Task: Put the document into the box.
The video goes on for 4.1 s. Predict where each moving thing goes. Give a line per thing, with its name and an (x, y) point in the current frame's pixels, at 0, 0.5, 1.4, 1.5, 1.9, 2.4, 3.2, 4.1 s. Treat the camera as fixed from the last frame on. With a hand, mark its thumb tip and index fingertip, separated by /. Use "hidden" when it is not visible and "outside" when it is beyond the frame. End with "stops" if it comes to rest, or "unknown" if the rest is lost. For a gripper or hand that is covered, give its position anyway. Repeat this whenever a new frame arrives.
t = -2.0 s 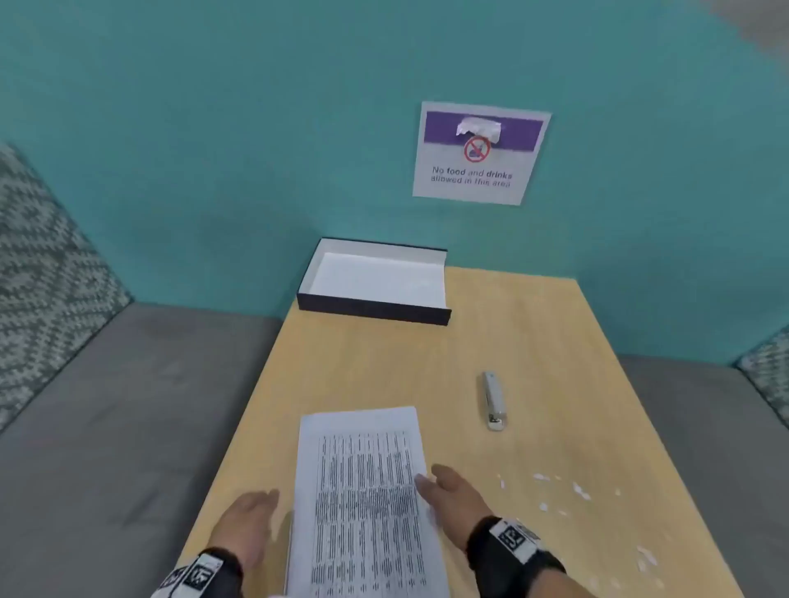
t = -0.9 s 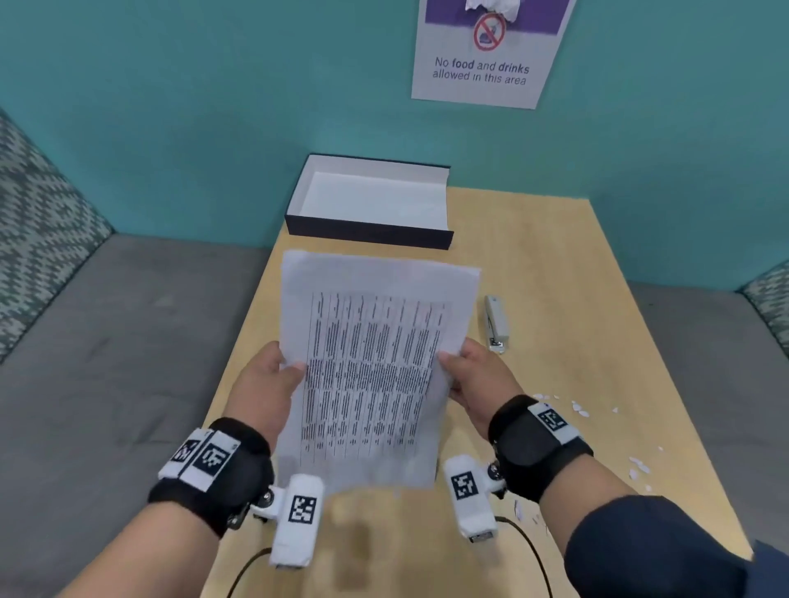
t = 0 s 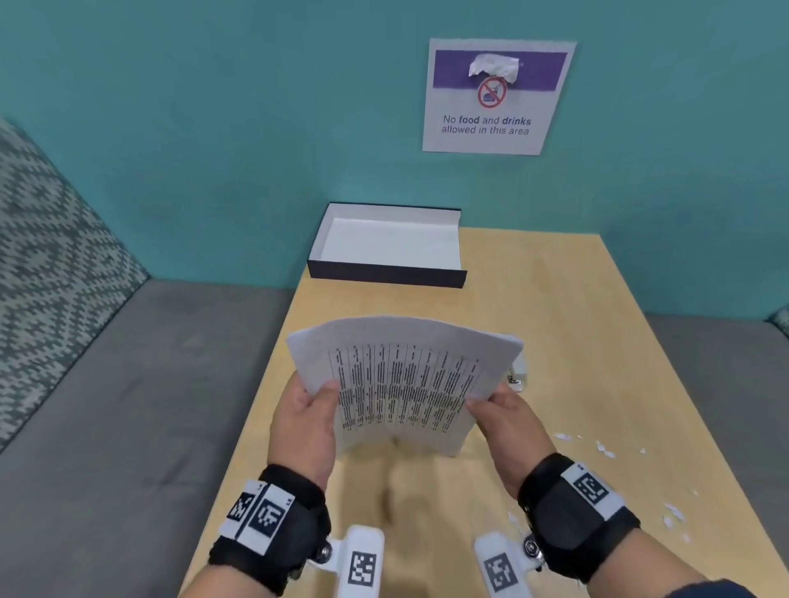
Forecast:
printed paper document: (402, 382) (388, 388) (398, 404) (409, 411) (413, 433) (419, 435) (420, 445) (337, 438)
grey stapler: (518, 372) (509, 357) (517, 249) (494, 240) (451, 255) (442, 264) (465, 267) (462, 398)
left hand: (332, 383)/(344, 362) (332, 350)/(343, 348) (351, 377)/(363, 379) (359, 384)/(372, 387) (372, 401)/(368, 415) (373, 402)/(361, 422) (397, 402)/(384, 423) (303, 405)/(323, 395)
right hand: (469, 408)/(447, 379) (514, 344)/(519, 353) (517, 236)/(509, 236) (487, 232)/(484, 228) (441, 253)/(447, 232) (437, 259)/(439, 251) (481, 241)/(465, 274) (463, 409)/(468, 401)

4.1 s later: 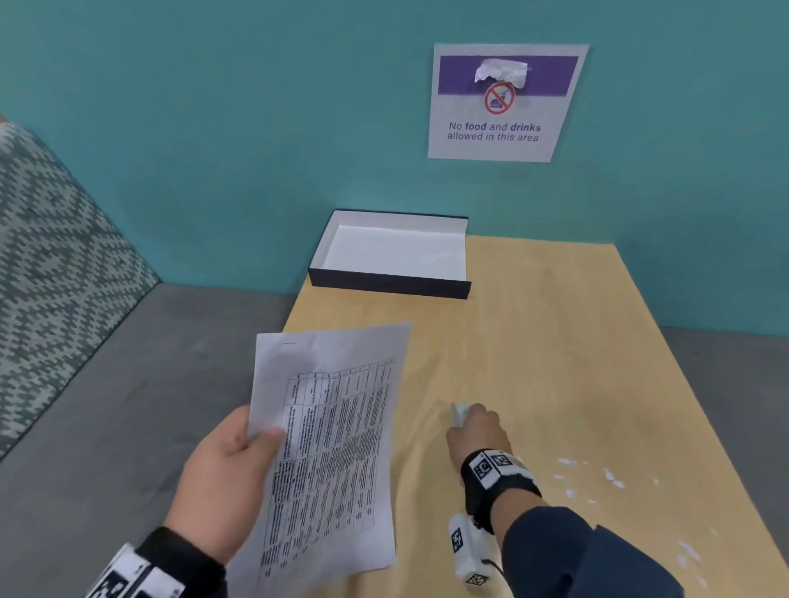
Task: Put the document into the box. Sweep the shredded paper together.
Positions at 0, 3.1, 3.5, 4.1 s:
printed paper document: (327, 456) (394, 257) stops
grey stapler: (460, 417) (453, 437) stops
white shredded paper scraps: (610, 499) (610, 499) (610, 499) (617, 550)

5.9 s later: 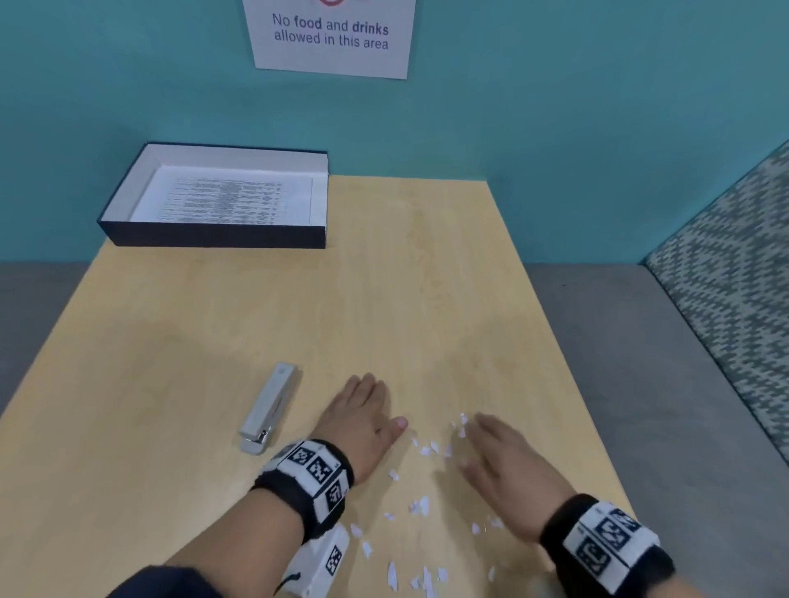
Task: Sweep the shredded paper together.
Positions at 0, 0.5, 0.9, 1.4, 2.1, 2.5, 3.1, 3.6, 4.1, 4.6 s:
white shredded paper scraps: (422, 503) (438, 517) (435, 565) (434, 542) (437, 594) (466, 595) (460, 577) (464, 591) outside hidden
left hand: (400, 414)/(379, 377) (435, 435)/(419, 406) (466, 488)/(457, 470) (420, 552)/(418, 479) outside/(354, 548) outside/(433, 535) (462, 491)/(436, 460) (525, 528)/(470, 492) (610, 597)/(577, 529) outside/(559, 590)
right hand: (461, 457)/(467, 412) (513, 477)/(495, 429) (482, 525)/(448, 481) (490, 552)/(462, 509) outside outside outside outside outside outside

